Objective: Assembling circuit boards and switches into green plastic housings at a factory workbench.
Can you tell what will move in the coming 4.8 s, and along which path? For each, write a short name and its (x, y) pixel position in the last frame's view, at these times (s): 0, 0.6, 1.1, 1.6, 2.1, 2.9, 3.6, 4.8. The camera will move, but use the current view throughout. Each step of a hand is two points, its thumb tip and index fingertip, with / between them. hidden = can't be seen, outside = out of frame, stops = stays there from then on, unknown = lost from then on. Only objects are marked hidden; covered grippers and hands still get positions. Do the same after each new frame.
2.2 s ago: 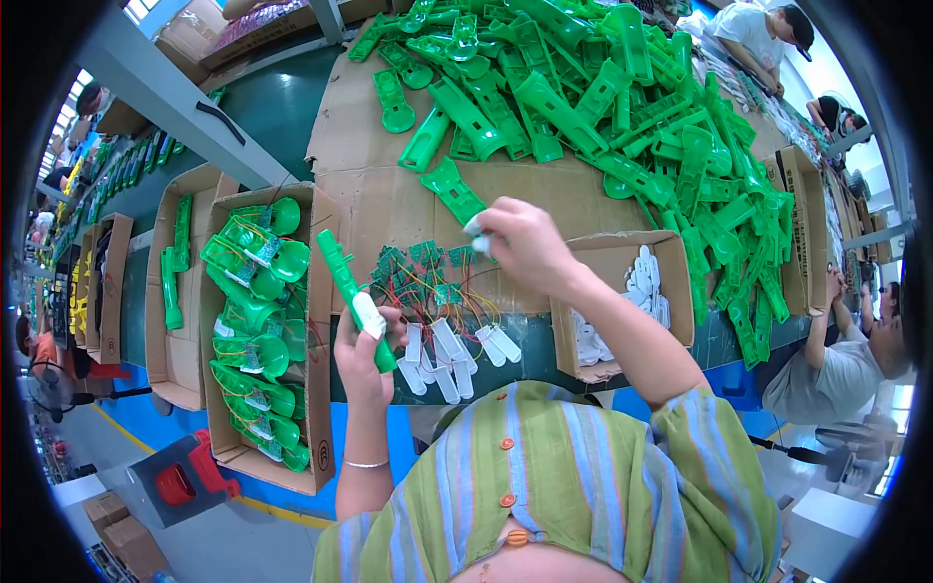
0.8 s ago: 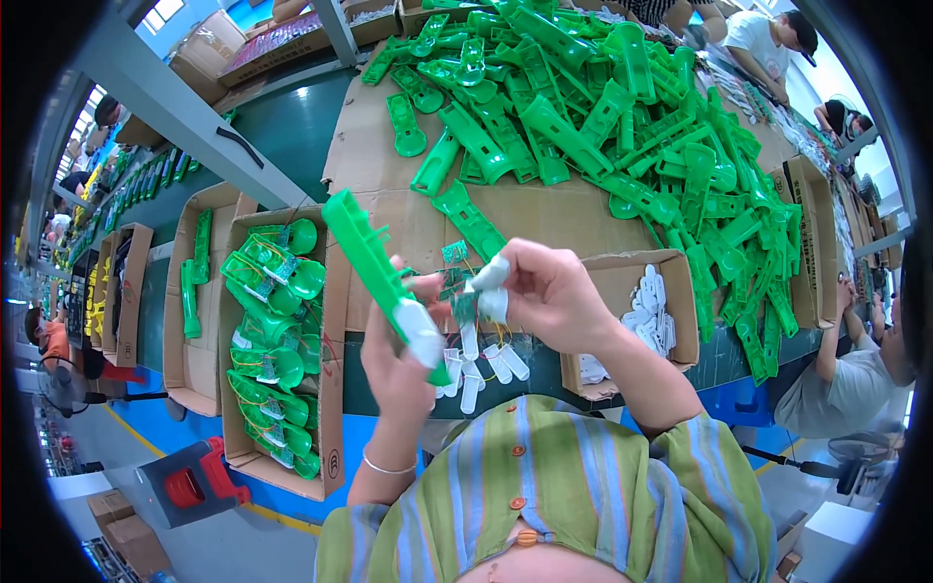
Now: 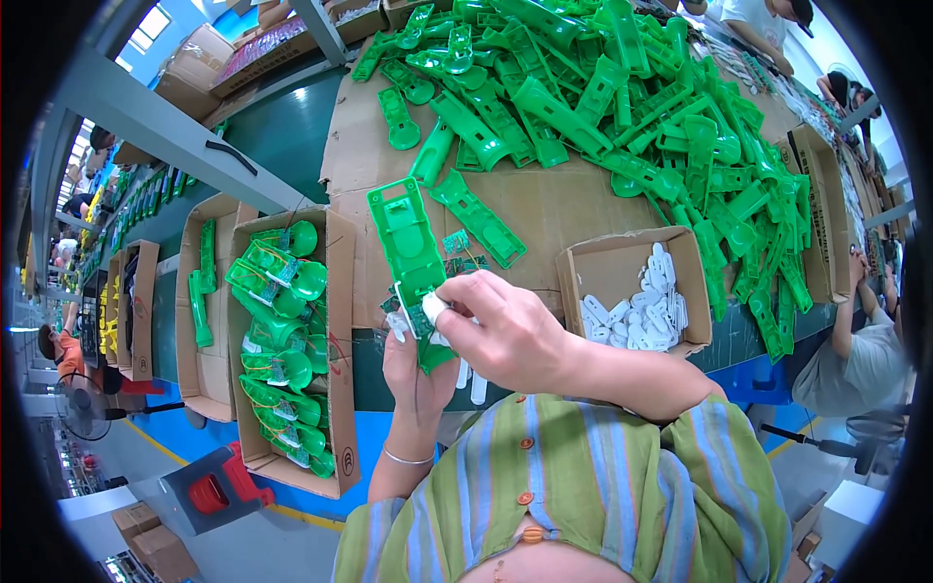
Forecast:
green plastic housing: (413, 265) (433, 265) (437, 277) (400, 250) (419, 271) (434, 278) (477, 337) hidden
green plastic housing: (478, 219) (478, 219) (478, 219) (478, 219) (478, 219) (478, 219) (478, 219) (513, 299)
white plastic switch: (404, 309) (432, 305) (429, 335) (399, 310) (431, 330) (445, 337) (452, 379) hidden
circuit board with wires: (420, 316) (448, 307) (451, 326) (420, 310) (447, 327) (457, 334) (471, 387) hidden
left hand: (396, 327)/(423, 290) (442, 320)/(444, 284) (458, 334)/(451, 299) (432, 315)/(399, 260) (465, 339)/(442, 286) (472, 339)/(444, 303) (490, 405)/(479, 326) (474, 297)/(482, 249)
right hand: (458, 332)/(445, 309) (481, 332)/(475, 318) (480, 335)/(483, 307) (528, 343)/(510, 344) (468, 339)/(480, 305) (484, 336)/(481, 306) (497, 271)/(478, 250) (561, 282)/(540, 263)

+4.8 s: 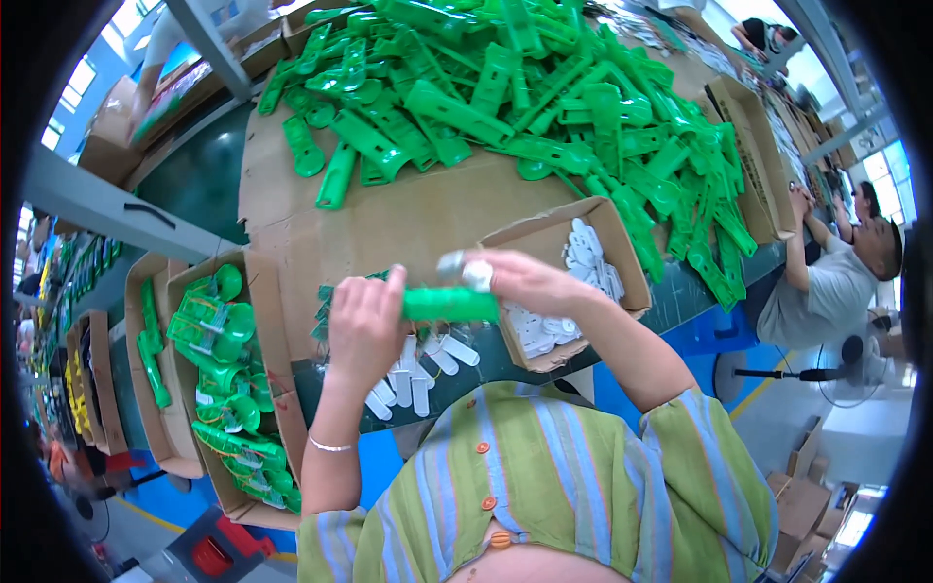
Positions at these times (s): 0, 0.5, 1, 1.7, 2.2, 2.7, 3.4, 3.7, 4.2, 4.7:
green plastic housing: (430, 305) (375, 255) (354, 289) (335, 326) (282, 320) (276, 318) (278, 291) (320, 275) (313, 278) (326, 278)
white plastic switch: hidden hidden (410, 314) (370, 343) (325, 341) (345, 350) (296, 329) (331, 322) (327, 326) (348, 325)
circuit board with wires: hidden hidden hidden (394, 256) (386, 287) (380, 298) (370, 279) (346, 323) (342, 329) (361, 324)
left hand: (398, 309)/(395, 260) (401, 300)/(362, 259) (416, 329)/(355, 280) (382, 351)/(345, 310) (331, 338)/(323, 302) (365, 347)/(319, 295) (295, 332)/(318, 287) (324, 335)/(343, 291) (325, 340)/(340, 300) (349, 343)/(350, 300)
right hand: (477, 278)/(456, 263) (580, 251)/(577, 234) (425, 311)/(425, 302) (411, 267)/(403, 260) (409, 266)/(393, 257) (399, 283)/(389, 274) (414, 258)/(397, 241) (373, 305)/(364, 293) (378, 333)/(360, 315) (399, 347)/(387, 332)

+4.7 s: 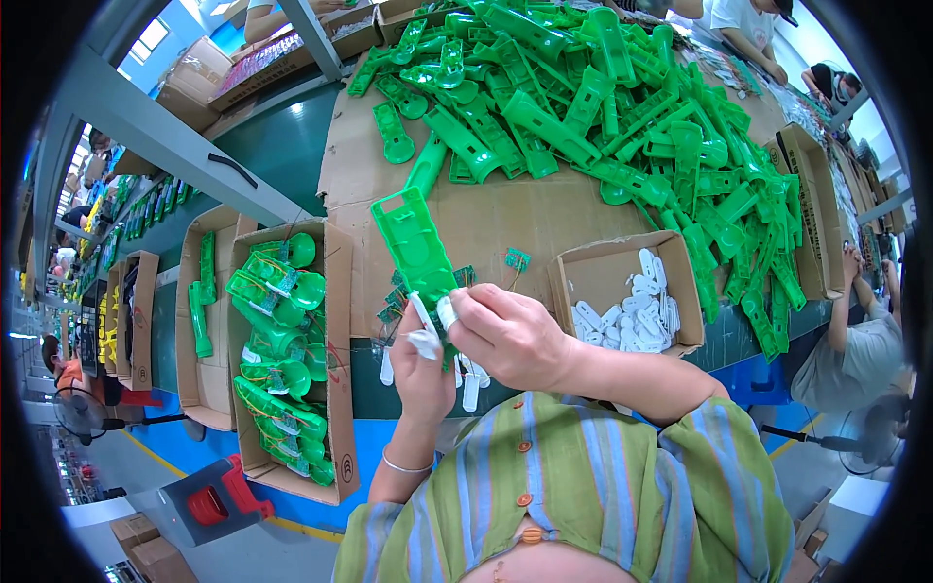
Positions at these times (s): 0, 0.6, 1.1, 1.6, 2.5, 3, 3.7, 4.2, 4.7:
green plastic housing: (420, 262) (431, 274) (351, 230) (400, 258) (420, 269) (483, 327) (448, 333) (317, 327) hidden
green plastic housing: (465, 143) (465, 143) (465, 143) (465, 143) (465, 143) (465, 143) (465, 143) (465, 143) (450, 123)
white plastic switch: (421, 312) (421, 340) (366, 279) (396, 309) (430, 331) (461, 361) (432, 374) hidden hidden
circuit board with wires: (436, 313) (444, 329) (383, 276) (418, 312) (444, 330) (479, 371) (451, 378) (331, 362) hidden
left hand: (421, 329)/(426, 289) (454, 335)/(442, 301) (395, 278)/(375, 250) (442, 324)/(422, 273) (464, 334)/(429, 292) (493, 386)/(484, 313) (470, 389)/(457, 325) (346, 365)/(309, 340) (316, 384)/(264, 377)
right hand: (469, 340)/(462, 324) (475, 333)/(474, 308) (498, 325)/(486, 320) (528, 262)/(530, 248) (479, 325)/(469, 297) (499, 265)/(485, 235) (459, 296)/(448, 265) (474, 186)/(446, 158) (484, 164)/(470, 153)

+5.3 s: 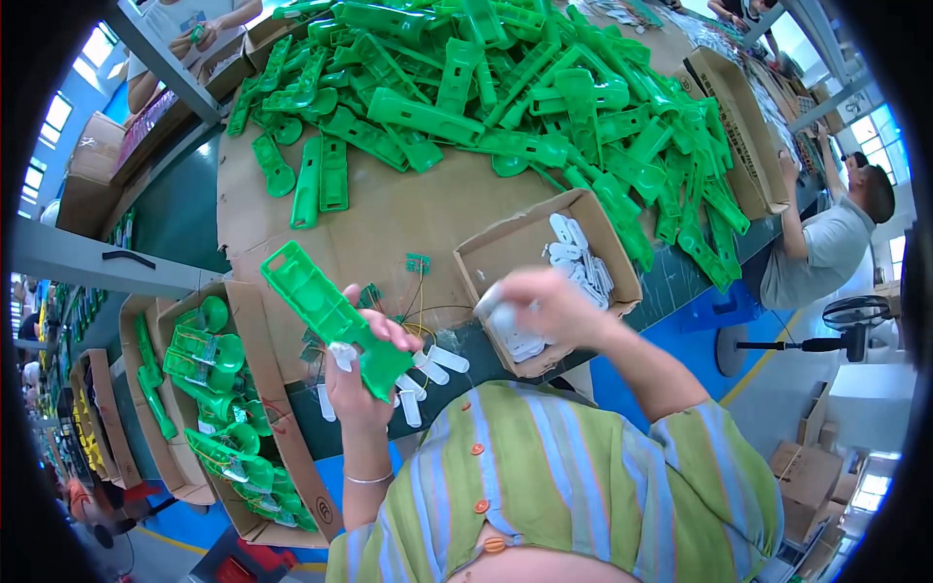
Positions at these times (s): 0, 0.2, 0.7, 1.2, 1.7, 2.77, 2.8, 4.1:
green plastic housing: (332, 315) (369, 303) (348, 335) (346, 346) (237, 380) (274, 352) (275, 352) (259, 355)
white plastic switch: hidden hidden (444, 324) (403, 352) (310, 370) (318, 367) (319, 367) (329, 374)
circuit board with wires: hidden hidden hidden hidden (379, 308) (330, 375) (331, 375) (350, 361)
left hand: (350, 350)/(355, 287) (401, 340)/(362, 295) (411, 355)/(359, 308) (401, 366)/(357, 322) (320, 369)/(305, 331) (308, 379)/(326, 331) (310, 381)/(328, 333) (359, 376)/(340, 330)
right hand: (511, 318)/(495, 305) (580, 255)/(573, 247) (456, 323)/(448, 306) (418, 313)/(414, 307) (388, 303)/(381, 286) (352, 361)/(345, 351) (352, 361)/(346, 351) (388, 366)/(372, 339)

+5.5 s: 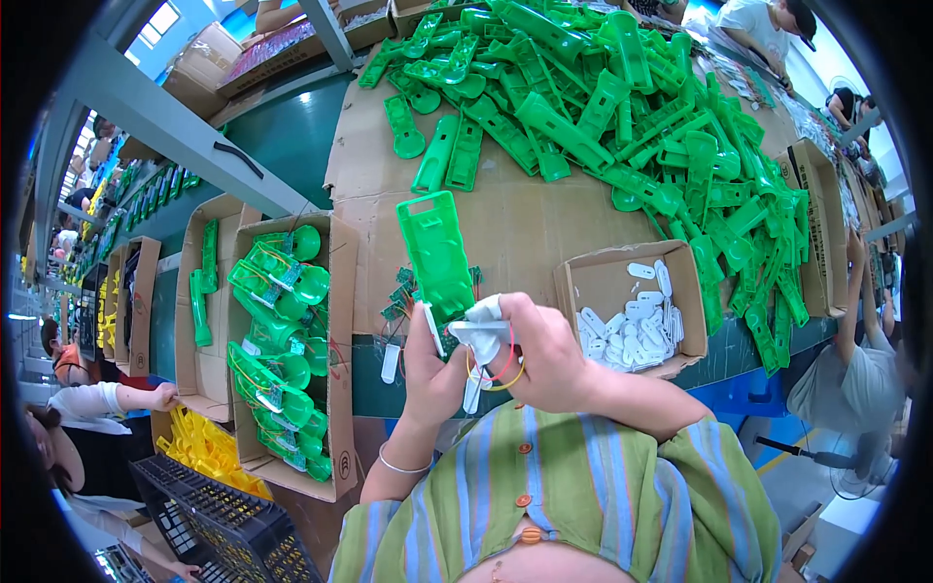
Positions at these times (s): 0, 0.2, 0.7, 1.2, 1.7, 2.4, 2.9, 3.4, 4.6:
green plastic housing: (439, 262) (434, 266) (437, 270) (475, 319) (449, 328) (407, 311) (302, 279) (290, 267) (290, 267)
green plastic housing: (464, 154) (464, 154) (464, 154) (464, 154) (464, 154) (464, 154) (477, 161) (519, 292) hidden
white plastic switch: (433, 329) (436, 337) (440, 336) (458, 358) (435, 362) (406, 361) hidden hidden hidden
circuit board with wires: (450, 324) (450, 332) (454, 334) (475, 367) (448, 371) (417, 363) (305, 303) (292, 283) (292, 283)
left hand: (474, 338)/(460, 302) (470, 341)/(451, 304) (477, 337)/(448, 310) (492, 369)/(471, 312) (473, 387)/(467, 328) (435, 369)/(411, 314) (301, 326)/(272, 287) (473, 336)/(457, 274) (645, 343)/(648, 290)
right hand: (483, 336)/(485, 304) (476, 348)/(484, 314) (480, 344)/(477, 312) (513, 274)/(491, 237) (485, 289)/(466, 257) (429, 272)/(408, 236) (489, 200)/(474, 171) (574, 247)/(545, 238) (686, 259)/(703, 243)

